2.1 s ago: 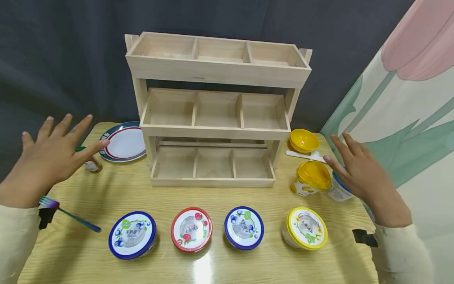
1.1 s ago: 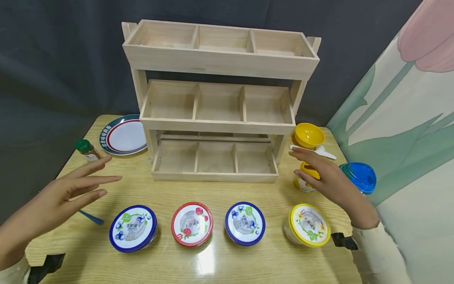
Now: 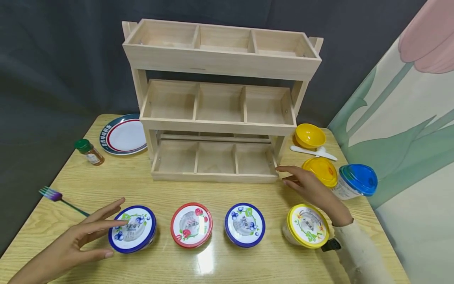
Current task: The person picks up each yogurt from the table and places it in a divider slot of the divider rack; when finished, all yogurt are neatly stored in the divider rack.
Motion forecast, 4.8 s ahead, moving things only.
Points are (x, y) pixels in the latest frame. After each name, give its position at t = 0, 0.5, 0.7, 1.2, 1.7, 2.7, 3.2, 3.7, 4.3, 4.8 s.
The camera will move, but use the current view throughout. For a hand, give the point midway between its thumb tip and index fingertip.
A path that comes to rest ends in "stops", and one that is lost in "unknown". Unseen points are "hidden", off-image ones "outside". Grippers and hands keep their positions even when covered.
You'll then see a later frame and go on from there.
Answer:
round blueberry yogurt tub with blue-rimmed lid: (133, 230) (133, 230) (134, 229) (134, 230) (134, 226) (145, 143) (144, 101) (159, 98) (166, 97) (168, 98)
left hand: (125, 235) (129, 240) (129, 240) (128, 243) (129, 237) (141, 164) (145, 122) (161, 114) (169, 107) (170, 106)

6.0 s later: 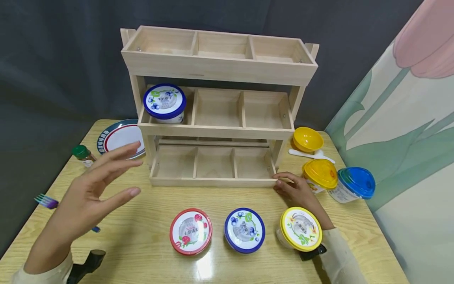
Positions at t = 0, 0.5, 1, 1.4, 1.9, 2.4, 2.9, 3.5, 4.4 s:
round strawberry yogurt tub with red-rimmed lid: (191, 232) (191, 232) (191, 232) (191, 232) (191, 232) (194, 233) (207, 206) (222, 152) (224, 104)
left hand: (145, 177) (170, 229) (187, 243) (190, 245) (190, 244) (192, 246) (202, 223) (214, 169) (225, 117)

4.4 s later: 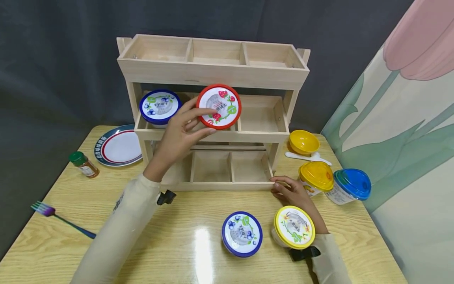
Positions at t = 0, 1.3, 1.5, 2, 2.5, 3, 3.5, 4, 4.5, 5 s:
round blueberry yogurt tub with blue-rimmed lid: (242, 234) (242, 234) (242, 234) (242, 234) (242, 234) (242, 234) (242, 234) (242, 234) (231, 235) (198, 205)
left hand: (220, 121) (217, 117) (217, 121) (212, 167) (231, 231) (236, 245) (239, 246) (241, 245) (228, 250) (195, 219)

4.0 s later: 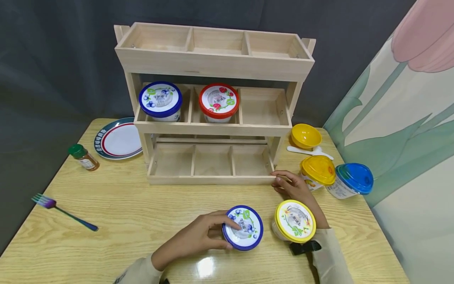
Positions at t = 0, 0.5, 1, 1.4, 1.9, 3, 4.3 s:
round blueberry yogurt tub with blue-rimmed lid: (243, 228) (232, 230) (199, 199) (187, 177) (179, 162) (171, 159) (169, 159)
left hand: (242, 239) (228, 244) (196, 214) (184, 191) (178, 173) (174, 165) (157, 166)
right hand: (279, 176) (280, 176) (280, 176) (280, 176) (280, 176) (280, 176) (296, 175)

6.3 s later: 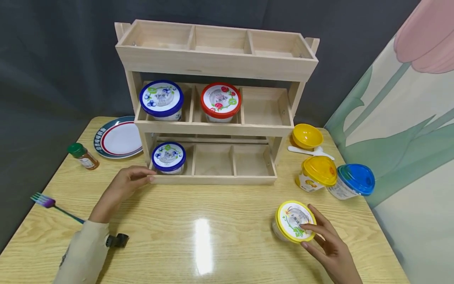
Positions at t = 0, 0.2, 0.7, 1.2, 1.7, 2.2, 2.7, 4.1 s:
round yogurt tub with yellow-rimmed lid: (295, 222) (295, 222) (295, 222) (295, 222) (297, 212) (300, 179) (296, 127) (270, 104)
right hand: (305, 234) (305, 235) (306, 235) (306, 234) (311, 230) (314, 201) (306, 147) (281, 112)

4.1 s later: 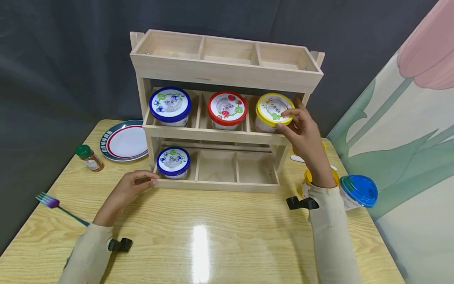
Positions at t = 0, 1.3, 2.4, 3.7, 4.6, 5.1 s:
yogurt cup with translucent blue triangular lid: (355, 192) (355, 192) (355, 192) (371, 185) (344, 174) (297, 167)
right hand: (286, 121) (328, 182) (374, 190) (386, 192) (365, 191) (318, 183)

